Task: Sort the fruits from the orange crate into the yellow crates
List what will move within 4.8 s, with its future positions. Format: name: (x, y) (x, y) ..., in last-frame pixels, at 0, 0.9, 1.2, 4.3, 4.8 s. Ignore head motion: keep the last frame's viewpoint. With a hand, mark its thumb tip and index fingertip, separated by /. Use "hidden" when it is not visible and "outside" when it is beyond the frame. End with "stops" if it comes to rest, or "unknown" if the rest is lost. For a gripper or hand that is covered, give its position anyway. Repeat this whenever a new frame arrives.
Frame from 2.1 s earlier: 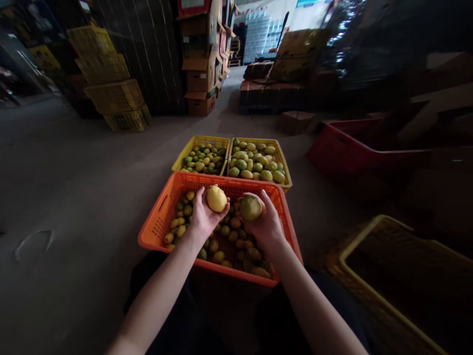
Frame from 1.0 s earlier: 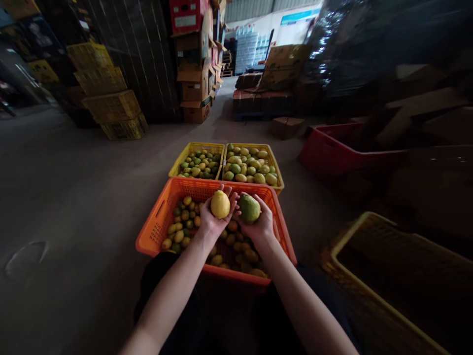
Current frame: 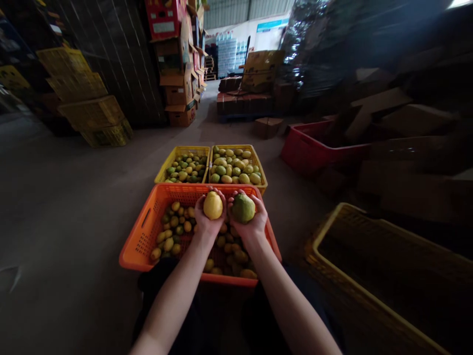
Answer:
left hand: (207, 197)/(209, 188) (209, 193)/(214, 180) (208, 193)/(213, 181) (214, 266)/(221, 259) (216, 179)/(215, 169)
right hand: (250, 196)/(243, 190) (251, 195)/(244, 189) (250, 195)/(245, 190) (241, 169)/(245, 165) (260, 191)/(265, 178)

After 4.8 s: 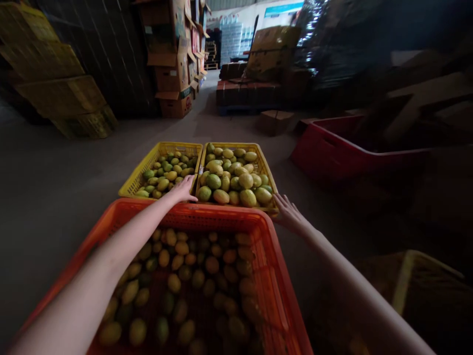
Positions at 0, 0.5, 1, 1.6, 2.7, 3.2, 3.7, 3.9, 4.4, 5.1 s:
yellow crate of large lemons: (235, 178) (239, 178) (235, 179) (235, 175) (241, 156) stops
orange crate: (181, 286) (181, 286) (181, 286) (181, 286) (181, 286) (181, 286) (174, 277) (170, 275) (147, 283) (127, 298)
empty yellow crate: (414, 311) (414, 311) (414, 311) (414, 311) (414, 311) (414, 311) outside outside (385, 327) (282, 235)
left hand: (200, 196)/(199, 179) (205, 203)/(221, 189) (205, 205)/(223, 188) (206, 196)/(224, 177) (219, 179)/(223, 160) outside/(157, 334) outside outside outside outside
right hand: (266, 214)/(273, 193) (259, 206)/(253, 193) (258, 207)/(251, 196) (256, 199)/(253, 191) (254, 180)/(260, 167) unknown

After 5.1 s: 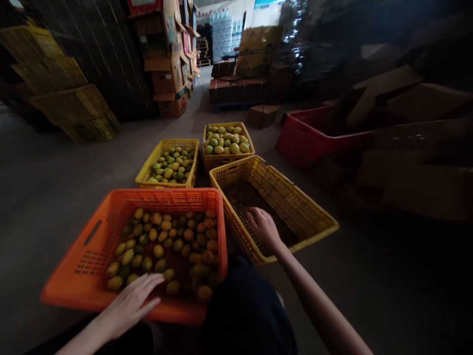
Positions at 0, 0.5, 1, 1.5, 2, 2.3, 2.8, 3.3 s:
empty yellow crate: (268, 208) (266, 202) (265, 198) (264, 194) (266, 193) (267, 186) (257, 170) (251, 158)
left hand: (155, 297)/(163, 279) (240, 261)/(238, 242) (250, 244)/(247, 230) (255, 230)/(253, 230) (258, 227)/(256, 226) (261, 222)/(258, 217) (248, 197)/(247, 193) (241, 178)/(240, 176)
right hand: (246, 215)/(246, 214) (245, 229)/(244, 234) (261, 222)/(261, 224) (261, 220)/(263, 229) (263, 217)/(265, 225) (264, 208)/(266, 215) (252, 183)/(254, 190) (256, 169)/(257, 171)

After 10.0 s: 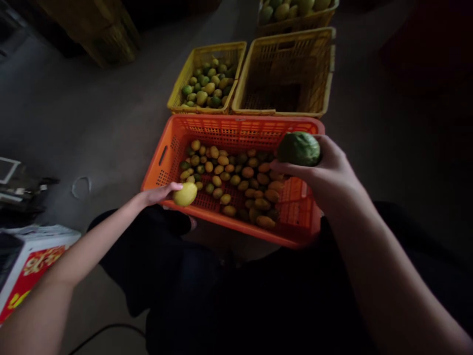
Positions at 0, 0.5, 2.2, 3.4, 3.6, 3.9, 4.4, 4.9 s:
pale yellow lemon: (185, 194) (175, 283) (209, 136) (212, 146) (213, 145) (212, 140) (211, 141) (212, 145)
bumpy dark green lemon: (299, 151) (300, 161) (261, 128) (241, 142) stops
left hand: (185, 185)/(192, 193) (172, 270)/(183, 280) (201, 144)/(213, 143) (215, 147)/(219, 144) (207, 143)/(212, 144) (201, 141)/(205, 140) (208, 141)/(214, 141) (209, 143)/(216, 138)
right hand: (271, 162)/(291, 142) (272, 171)/(294, 154) (247, 142)/(253, 125) (240, 142)/(238, 136) (242, 141)/(238, 138) (246, 138)/(244, 135) (247, 136)/(239, 138) (244, 142)/(240, 137)

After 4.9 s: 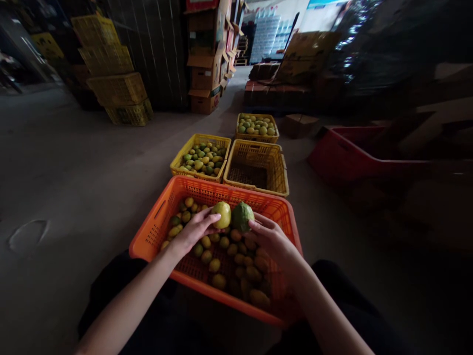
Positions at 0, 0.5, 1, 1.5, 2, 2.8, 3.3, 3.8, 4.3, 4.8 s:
pale yellow lemon: (221, 215) (224, 214) (224, 216) (225, 210) (226, 210) (209, 212) (211, 213) (211, 213) (210, 216) (217, 232)
bumpy dark green lemon: (243, 217) (245, 214) (244, 229) (250, 214) (253, 216) (261, 226) (257, 226) (258, 226) (260, 231) (259, 242)
left hand: (220, 214)/(223, 209) (220, 215)/(226, 212) (215, 206)/(231, 221) (230, 222)/(220, 201) (221, 211)/(222, 201) (202, 205)/(206, 196) (206, 203)/(209, 197) (206, 203)/(210, 197) (208, 204)/(209, 200) (218, 207)/(218, 219)
right hand: (249, 220)/(242, 213) (253, 218)/(245, 212) (245, 216)/(237, 228) (245, 225)/(253, 205) (257, 219)/(256, 207) (270, 211)/(258, 207) (265, 213)/(258, 208) (265, 214)/(258, 209) (265, 215)/(262, 212) (260, 218)/(260, 227)

